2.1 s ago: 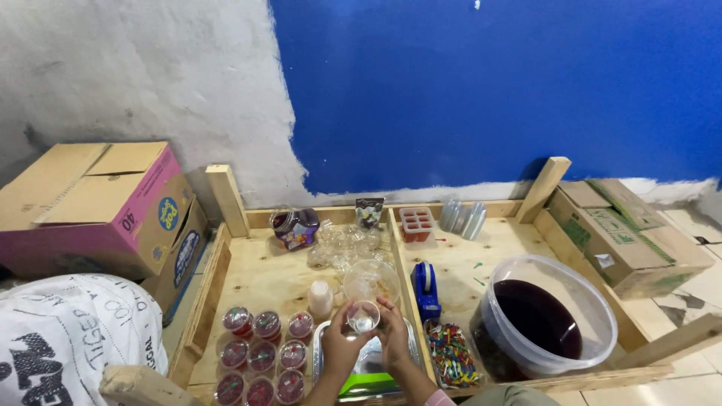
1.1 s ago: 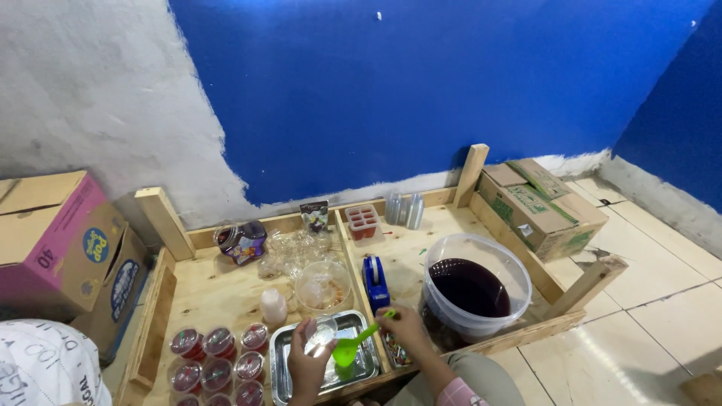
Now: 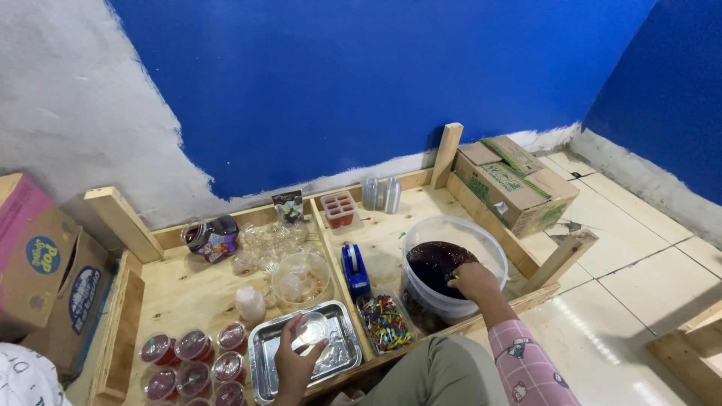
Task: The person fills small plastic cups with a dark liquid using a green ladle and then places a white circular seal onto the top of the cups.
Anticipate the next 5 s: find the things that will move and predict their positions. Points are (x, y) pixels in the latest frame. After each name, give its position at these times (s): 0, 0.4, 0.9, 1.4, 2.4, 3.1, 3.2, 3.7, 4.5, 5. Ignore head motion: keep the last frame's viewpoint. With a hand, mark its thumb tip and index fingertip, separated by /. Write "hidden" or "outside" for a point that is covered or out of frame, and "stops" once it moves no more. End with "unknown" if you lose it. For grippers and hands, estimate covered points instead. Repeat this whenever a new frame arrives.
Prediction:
green plastic ladle: (456, 276) (457, 280) (449, 250) (451, 259) (454, 274) (450, 256) (458, 270) (454, 276) (458, 282) (445, 258)
right hand: (449, 284)/(456, 276) (456, 259)/(454, 276) (458, 257)/(456, 251) (442, 273)/(463, 286) (441, 277)/(459, 287) (453, 260)/(456, 259) (446, 275)/(451, 267) (456, 257)/(455, 271) (443, 269)/(464, 286) (459, 255)/(456, 253)

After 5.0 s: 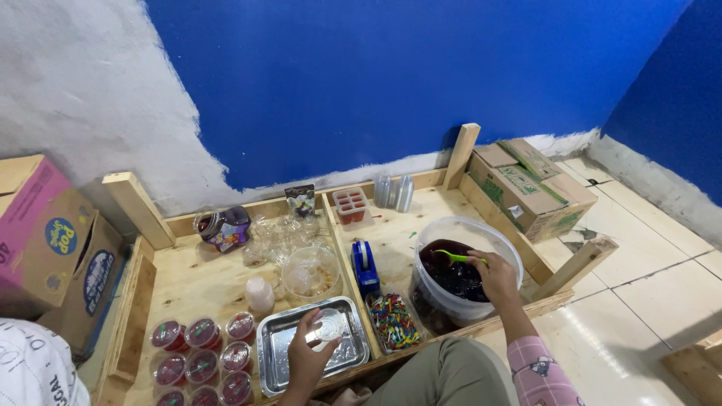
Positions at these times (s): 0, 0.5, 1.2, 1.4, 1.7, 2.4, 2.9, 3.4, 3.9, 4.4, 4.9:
green plastic ladle: (457, 258) (466, 264) (480, 272) (486, 268) (490, 262) (397, 279) (352, 302) (337, 301) (341, 314) (446, 244) (462, 277)
right hand: (471, 256)/(467, 254) (449, 280)/(467, 291) (519, 243)/(501, 259) (537, 242)/(516, 258) (551, 238)/(524, 252) (448, 247)/(431, 264) (384, 282)/(375, 296) (355, 316)/(356, 315) (363, 322)/(361, 326) (493, 244)/(478, 249) (473, 262)/(472, 266)

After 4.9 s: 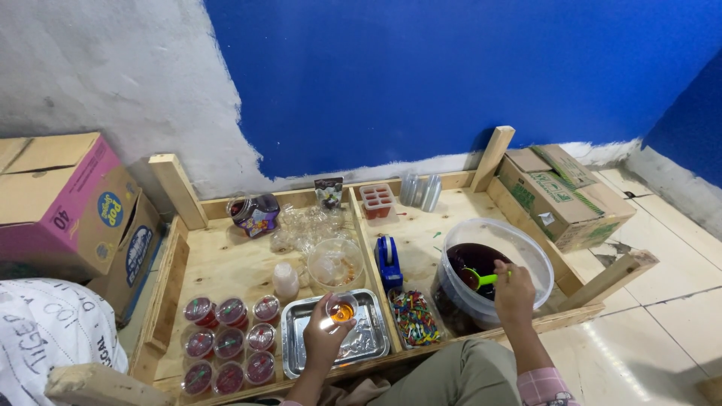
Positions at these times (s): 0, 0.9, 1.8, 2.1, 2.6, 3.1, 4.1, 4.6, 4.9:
green plastic ladle: (487, 279) (463, 259) (373, 289) (372, 283) (364, 302) (454, 251) (505, 275) (480, 266) (417, 283)
right hand: (500, 264)/(498, 269) (531, 239)/(511, 250) (411, 282)/(403, 287) (406, 294)/(400, 293) (385, 334)/(384, 325) (524, 251)/(503, 256) (564, 258)/(544, 269) (547, 248)/(526, 258) (471, 262)/(458, 278)

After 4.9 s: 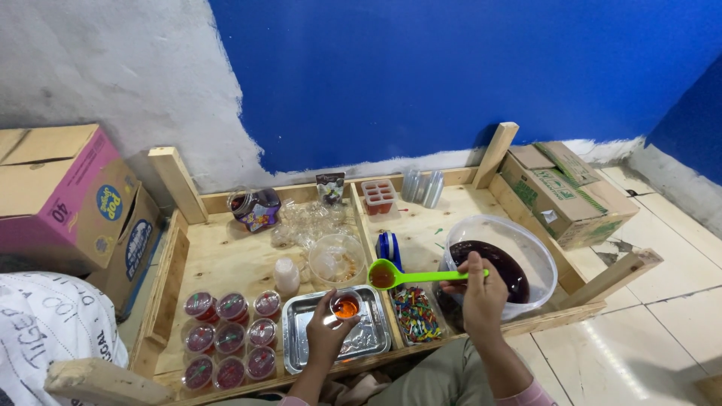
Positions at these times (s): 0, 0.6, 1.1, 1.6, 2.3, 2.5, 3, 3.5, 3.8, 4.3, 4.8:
green plastic ladle: (421, 276) (357, 283) hidden hidden (370, 306) (357, 314) (346, 311) stops
round translucent cup lid: hidden hidden hidden hidden hidden hidden hidden hidden (348, 273) (353, 299) (359, 308)
left hand: (358, 318)/(336, 290) (359, 321)/(337, 292) (358, 320)/(336, 292) (358, 318)/(336, 290) (357, 318)/(335, 291) (357, 319)/(337, 292) (361, 318)/(337, 292) (355, 312)/(328, 290) (356, 313)/(330, 292) (363, 321)/(338, 293) (371, 329)/(353, 295)
right hand: (474, 256)/(460, 273) (422, 288)/(417, 288) (408, 330)/(405, 320) (410, 308)/(404, 311) (397, 287)/(395, 299) (377, 310)/(381, 316) (364, 304)/(367, 307) (332, 282)/(344, 283) (343, 273)/(349, 276) (369, 292)/(370, 302) (367, 310)/(372, 308)

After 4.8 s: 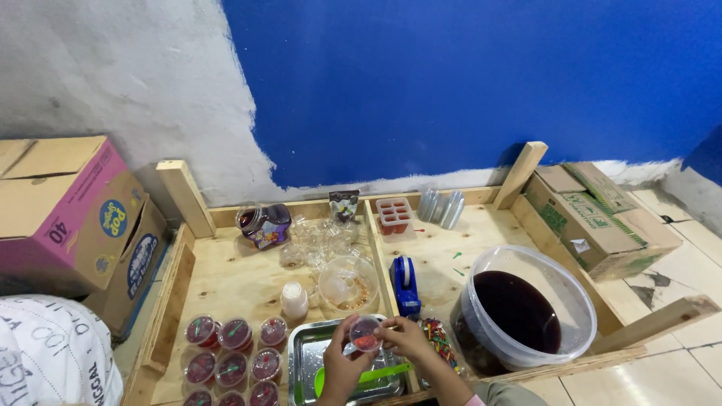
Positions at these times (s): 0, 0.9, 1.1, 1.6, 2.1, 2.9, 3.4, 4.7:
small clear plastic cup: (363, 336) (362, 331) (364, 333) (378, 346) (370, 356) (366, 359) (361, 355) (358, 347)
round translucent cup lid: (365, 330) (362, 328) (364, 329) (378, 343) (370, 353) (366, 357) (361, 352) (358, 344)
left hand: (378, 355)/(360, 317) (357, 331)/(353, 317) (358, 331)/(355, 319) (372, 341)/(371, 330) (363, 335)/(366, 344) (360, 337)/(357, 354) (349, 329)/(356, 341) (341, 329)/(352, 330)
right hand: (374, 333)/(379, 331) (371, 331)/(370, 317) (372, 329)/(369, 320) (377, 316)/(370, 335) (370, 328)/(372, 348) (364, 334)/(365, 351) (366, 328)/(352, 341) (365, 328)/(356, 338)

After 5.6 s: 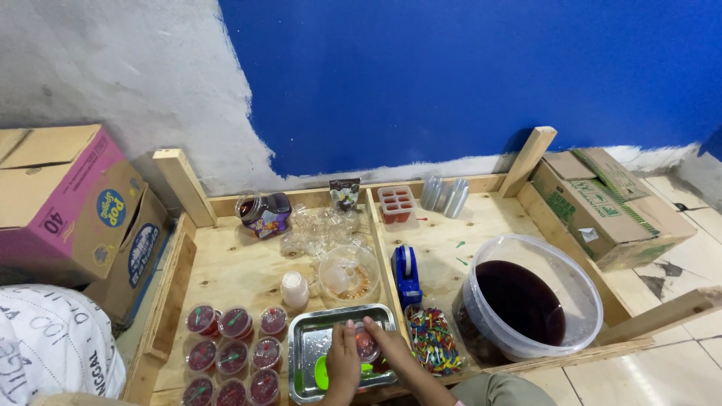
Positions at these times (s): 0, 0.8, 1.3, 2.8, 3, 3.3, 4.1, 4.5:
left hand: (349, 323)/(358, 335) (349, 321)/(359, 340) (345, 321)/(363, 328) (360, 325)/(362, 337) (357, 325)/(357, 334) (336, 324)/(342, 328) (347, 322)/(362, 333) (344, 323)/(357, 330)
right hand: (365, 319)/(362, 350) (356, 327)/(352, 355) (360, 327)/(359, 343) (366, 323)/(361, 339) (365, 322)/(356, 337) (363, 322)/(351, 337) (366, 323)/(356, 335) (367, 327)/(356, 342)

